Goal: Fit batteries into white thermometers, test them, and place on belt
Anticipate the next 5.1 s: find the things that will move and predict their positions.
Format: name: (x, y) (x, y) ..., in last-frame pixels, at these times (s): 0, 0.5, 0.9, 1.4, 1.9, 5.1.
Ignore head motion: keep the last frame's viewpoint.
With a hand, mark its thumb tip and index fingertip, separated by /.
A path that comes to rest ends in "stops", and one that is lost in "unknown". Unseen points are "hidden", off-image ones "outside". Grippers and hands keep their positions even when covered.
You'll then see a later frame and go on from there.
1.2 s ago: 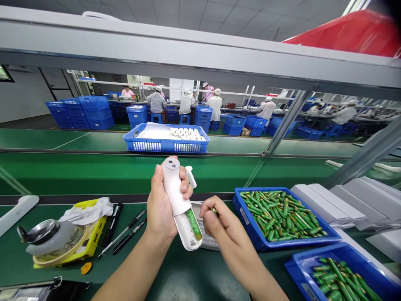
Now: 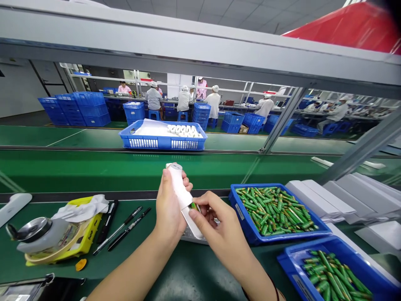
white thermometer: (184, 199) (195, 179) (191, 180) (163, 171) outside outside
white thermometer: (207, 172) (207, 172) (207, 172) (207, 172) (138, 168) outside
left hand: (166, 167)/(178, 167) (192, 165)/(198, 158) (188, 177)/(197, 167) (175, 173)/(174, 172) (145, 174)/(143, 173) (12, 206)/(11, 205)
right hand: (192, 209)/(192, 208) (206, 194)/(201, 188) (202, 193)/(191, 198) (254, 194)/(255, 196) (249, 195)/(249, 195) unknown

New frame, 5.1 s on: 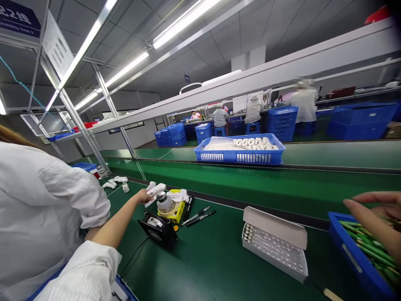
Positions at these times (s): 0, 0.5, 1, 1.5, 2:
white thermometer: (155, 193) (162, 160) (226, 188) (226, 184) (242, 191)
green battery: hidden hidden hidden (240, 209) (263, 221)
left hand: (155, 185)/(154, 185) (158, 163)/(168, 162) (216, 173)/(236, 181) (218, 176)/(236, 177) (244, 185)/(255, 186)

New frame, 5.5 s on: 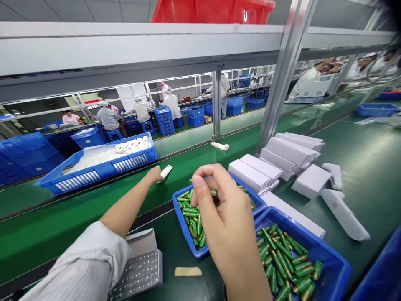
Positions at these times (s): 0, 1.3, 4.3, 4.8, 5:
white thermometer: (165, 171) outside hidden hidden hidden
white thermometer: (220, 146) (220, 146) (220, 146) (163, 167) (164, 167)
green battery: (194, 180) outside hidden hidden hidden
green battery: (213, 193) outside hidden hidden hidden
left hand: (170, 165)/(168, 167) outside (98, 206)/(106, 192) (171, 177)/(170, 171) (169, 177)/(167, 174)
right hand: (196, 178)/(193, 186) outside (197, 193)/(197, 190) (192, 193)/(186, 189) (190, 199)/(184, 195)

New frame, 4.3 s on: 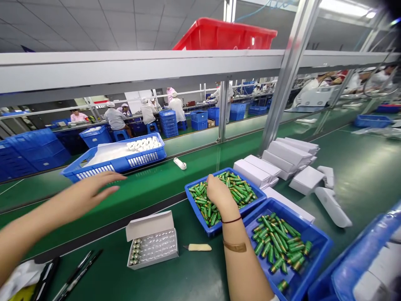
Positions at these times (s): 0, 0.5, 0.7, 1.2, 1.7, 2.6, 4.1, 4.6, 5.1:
white thermometer: (180, 163) (176, 163) (176, 164) (158, 175) outside outside hidden hidden hidden
green battery: hidden hidden hidden (185, 183) (83, 255) (91, 253) hidden hidden hidden
left hand: (131, 187)/(135, 178) (181, 173)/(179, 168) (179, 174)/(177, 170) (153, 161)/(155, 159) (36, 204)/(45, 197) (52, 206)/(61, 197) unknown
right hand: (208, 184)/(207, 183) (203, 185)/(197, 181) (201, 190)/(196, 187) (184, 173)/(182, 176) (88, 272)/(88, 291) (103, 243)/(102, 248) unknown

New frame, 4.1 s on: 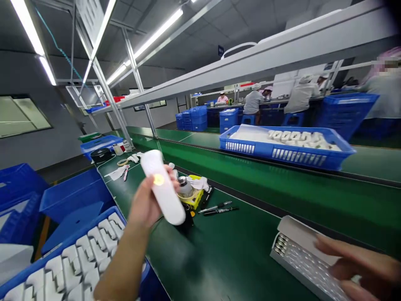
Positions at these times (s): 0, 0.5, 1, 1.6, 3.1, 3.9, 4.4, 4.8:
small knife with beige handle: hidden outside outside (351, 296) outside hidden outside outside
pair of green batteries: hidden hidden hidden (287, 246) outside hidden hidden hidden

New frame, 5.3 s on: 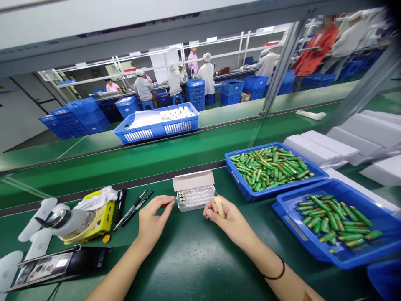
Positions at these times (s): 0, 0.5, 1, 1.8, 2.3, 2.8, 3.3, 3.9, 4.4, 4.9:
small knife with beige handle: (219, 206) (218, 210) (211, 216) (214, 212) (214, 212) (214, 214) (214, 214) (214, 214) (193, 216) (209, 202)
clear plastic wrapper: (185, 254) (180, 289) outside hidden hidden hidden hidden hidden hidden hidden
pair of green batteries: (182, 199) (182, 199) (182, 199) (182, 199) (182, 199) (182, 196) (182, 195) (186, 197) (186, 199) (184, 191)
left hand: (172, 202)/(175, 201) (178, 205)/(182, 204) (177, 230)/(181, 228) unknown
right hand: (205, 210)/(218, 212) (204, 214)/(216, 216) (200, 223)/(211, 222) (205, 219)/(212, 218) (205, 218)/(212, 220) (205, 219)/(213, 221) (206, 219)/(214, 221) (205, 216)/(213, 220) (197, 215)/(191, 217) (209, 206)/(204, 207)

